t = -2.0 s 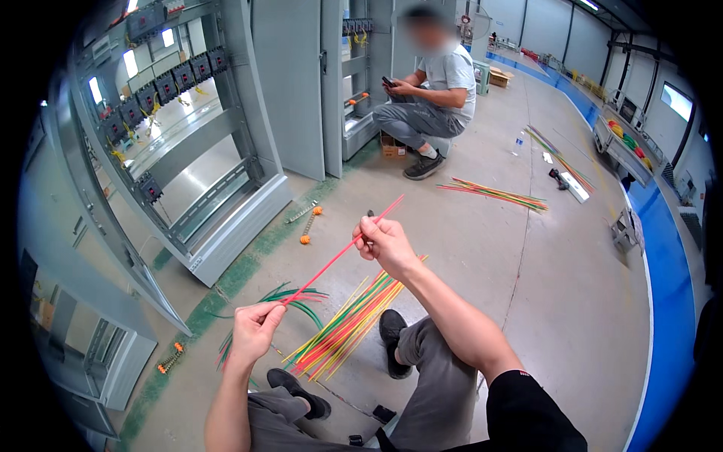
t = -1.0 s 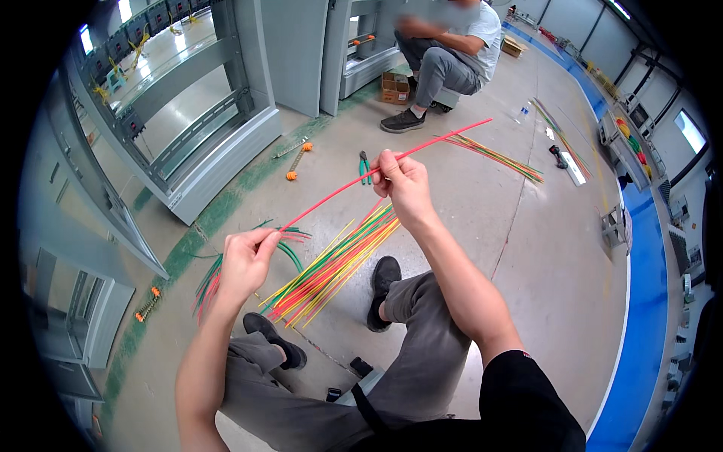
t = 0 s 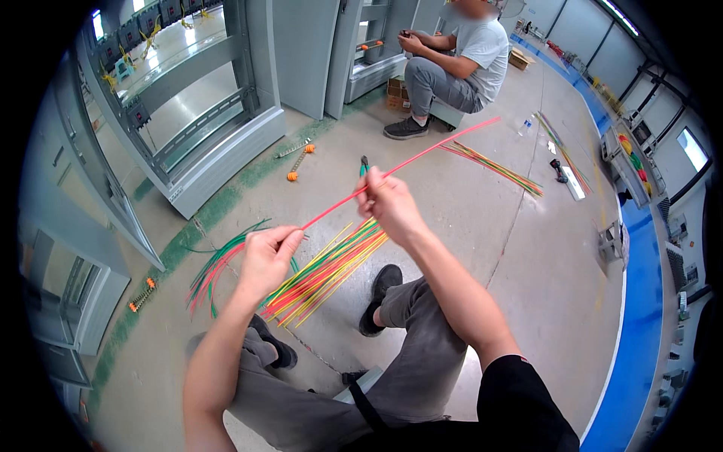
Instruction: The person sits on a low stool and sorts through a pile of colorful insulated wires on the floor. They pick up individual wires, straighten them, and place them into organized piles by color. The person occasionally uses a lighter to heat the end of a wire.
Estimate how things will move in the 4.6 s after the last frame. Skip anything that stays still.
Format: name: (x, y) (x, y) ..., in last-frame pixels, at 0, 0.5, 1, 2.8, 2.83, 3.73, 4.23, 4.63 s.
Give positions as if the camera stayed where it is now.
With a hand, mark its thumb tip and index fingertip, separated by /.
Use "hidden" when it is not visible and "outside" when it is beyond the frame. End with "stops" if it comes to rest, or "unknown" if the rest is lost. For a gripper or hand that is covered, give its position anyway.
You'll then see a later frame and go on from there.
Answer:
long red insulated wire: (381, 179) (382, 172) (335, 107) (313, 219) (318, 219) (401, 264) (390, 266) (411, 234)
left hand: (301, 234)/(300, 233) (296, 236)/(296, 235) (260, 210)/(266, 217) (316, 277)/(317, 274) (321, 277)/(322, 275) (384, 293)/(384, 294) (375, 295)/(374, 295) (374, 296)/(371, 298)
right hand: (376, 167)/(362, 189) (362, 169)/(350, 193) (385, 155)/(385, 148) (391, 290)/(388, 283) (410, 303)/(407, 298) (424, 355)/(419, 344) (437, 375)/(433, 361) (456, 336)/(456, 334)

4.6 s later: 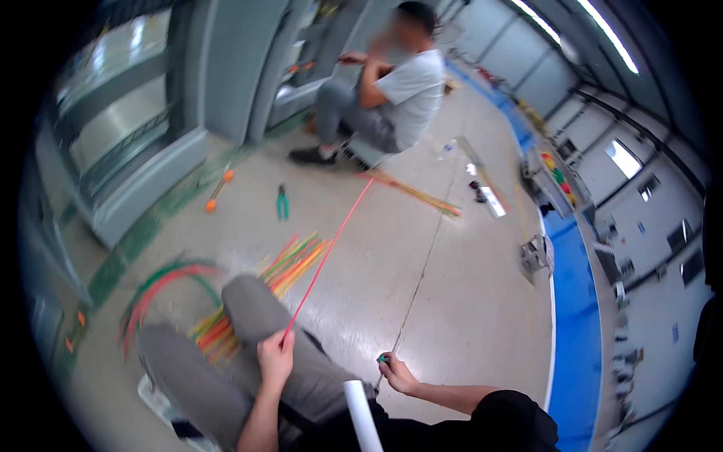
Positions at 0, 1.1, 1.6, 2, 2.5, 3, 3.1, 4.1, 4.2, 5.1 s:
long red insulated wire: (320, 269) (314, 279) (314, 280) (313, 279) (315, 278) (309, 300) (301, 293) (304, 243) (304, 221) (276, 226)
green lighter: (383, 359) (266, 446) outside (266, 450) (265, 447) hidden hidden hidden hidden hidden
left hand: (290, 333)/(287, 334) (285, 335)/(281, 334) (285, 337)/(281, 336) (284, 337)/(281, 337) (287, 336)/(283, 337) (291, 336)/(290, 341) (286, 331)/(286, 334) (251, 324)/(250, 319) (239, 309)/(240, 306) (203, 270)/(193, 275)
right hand: (378, 361)/(378, 359) (251, 420)/(243, 437) (249, 429)/(247, 442) unknown

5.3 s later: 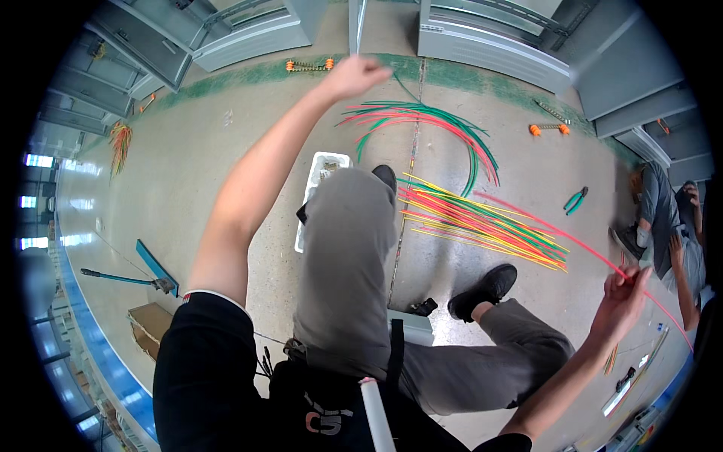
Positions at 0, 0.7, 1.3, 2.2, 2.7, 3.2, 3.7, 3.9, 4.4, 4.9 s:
long red insulated wire: (604, 260) (601, 261) (625, 245) (631, 259) (630, 225) (601, 189) (595, 156) (563, 151) (578, 197) (614, 219)
white cigarette: (377, 416) (377, 416) (377, 416) (377, 416) (377, 416) (377, 416) (377, 416) (377, 416) (545, 341) (581, 195)
left hand: (384, 79)/(376, 77) (336, 200)/(302, 183) (287, 198)/(278, 189) (527, 160)/(529, 146) (548, 190)/(537, 191) (524, 176)/(502, 178) (516, 153)/(489, 156) (485, 147)/(463, 149) (512, 181)/(492, 180) (525, 206)/(513, 209)
right hand: (647, 268)/(629, 274) (619, 245)/(600, 259) (619, 223)/(600, 234) (645, 252)/(623, 253) (601, 202)/(579, 210) (579, 236)/(575, 254) (632, 334)/(614, 343) unknown

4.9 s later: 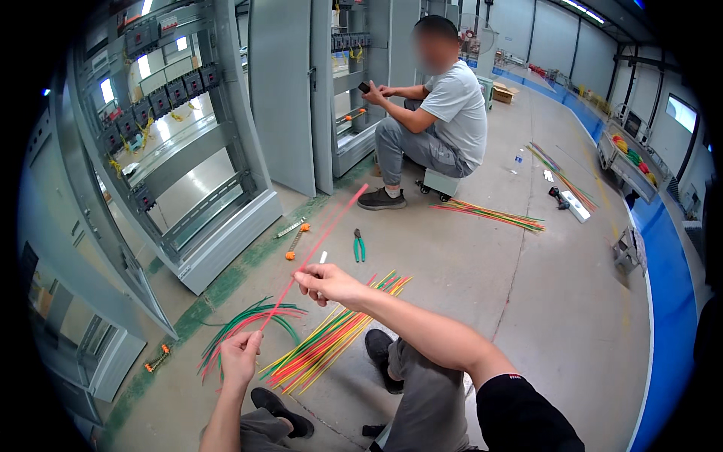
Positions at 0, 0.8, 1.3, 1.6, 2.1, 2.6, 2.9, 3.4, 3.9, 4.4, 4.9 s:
long red insulated wire: (304, 264) (314, 256) (317, 262) (315, 261) (324, 274) (317, 267) (320, 267) (319, 266) (316, 267) (326, 266) (322, 252)
white cigarette: (323, 259) (328, 240) (370, 219) (378, 216) (375, 222) (368, 225) (370, 225) (370, 225) (350, 236) (360, 230) (323, 259)
left hand: (259, 333)/(262, 339) (258, 327)/(261, 330) (251, 337)/(254, 342) (247, 329)/(250, 336) (256, 345)/(259, 352) (255, 335)/(257, 340) (257, 336)/(258, 340) (254, 333)/(256, 339) (262, 332)/(261, 342) (267, 331)/(269, 334) (279, 323)/(282, 324)
right hand: (297, 274)/(298, 287) (308, 252)/(304, 267) (351, 220)/(341, 234) (352, 222)/(344, 234) (359, 221)/(351, 238) (342, 236)/(334, 248) (346, 234)/(338, 246) (339, 244)/(334, 247) (327, 250)/(322, 255) (340, 239)/(334, 251) (295, 284)/(293, 290)

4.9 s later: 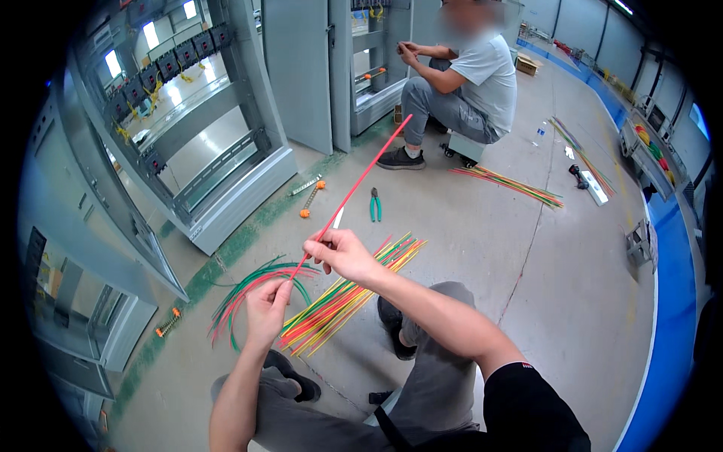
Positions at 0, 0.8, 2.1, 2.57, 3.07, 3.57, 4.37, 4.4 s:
long red insulated wire: (338, 211) (346, 219) (361, 200) (364, 200) (355, 218) (339, 217) stops
white cigarette: (338, 219) (357, 202) (365, 192) (378, 177) (375, 182) (342, 211) hidden hidden
left hand: (290, 286)/(293, 287) (287, 291)/(285, 291) (276, 295)/(281, 298) (276, 298)/(279, 304) (282, 305)/(285, 310) (286, 299)/(294, 309) (277, 279)/(275, 276) (276, 280)/(274, 277)
right hand: (308, 245)/(306, 251) (335, 219)/(332, 234) (346, 202)/(339, 220) (362, 189)/(355, 205) (363, 192)/(356, 207) (325, 227)/(325, 241) (411, 172)/(407, 178) (415, 170)/(411, 175)

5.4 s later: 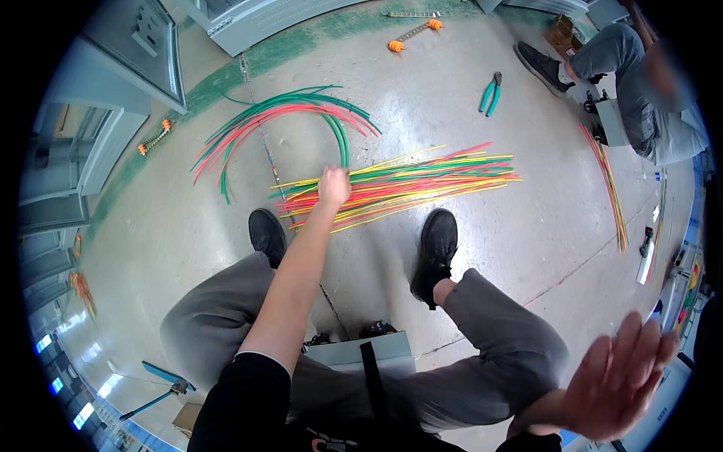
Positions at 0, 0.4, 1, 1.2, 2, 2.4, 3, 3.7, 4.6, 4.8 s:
long green insulated wire: (310, 111) (305, 101) (558, 27) (636, 204) (634, 206) (599, 264) (559, 247) (567, 256) (571, 237) (575, 251)
white cigarette: hidden hidden (640, 185) (640, 192) (638, 225) (634, 254) (652, 223) (632, 237) (567, 229) (607, 219)
left hand: (345, 175)/(346, 175) (346, 139)/(344, 141) (407, 127)/(397, 120) (393, 359)/(365, 347) (346, 312)/(345, 311) (335, 343)/(346, 324) (332, 313)/(331, 295) (329, 323)/(331, 298) (362, 302)/(362, 277) (349, 315)/(359, 297)
right hand: (659, 387)/(654, 365) (671, 323)/(665, 303) (590, 147)/(568, 137) (631, 159)/(608, 150) (645, 164)/(620, 142) (600, 263)/(557, 234) (586, 233)/(545, 207) (561, 262)/(501, 241) (528, 240)/(464, 247) (592, 215)/(534, 226)

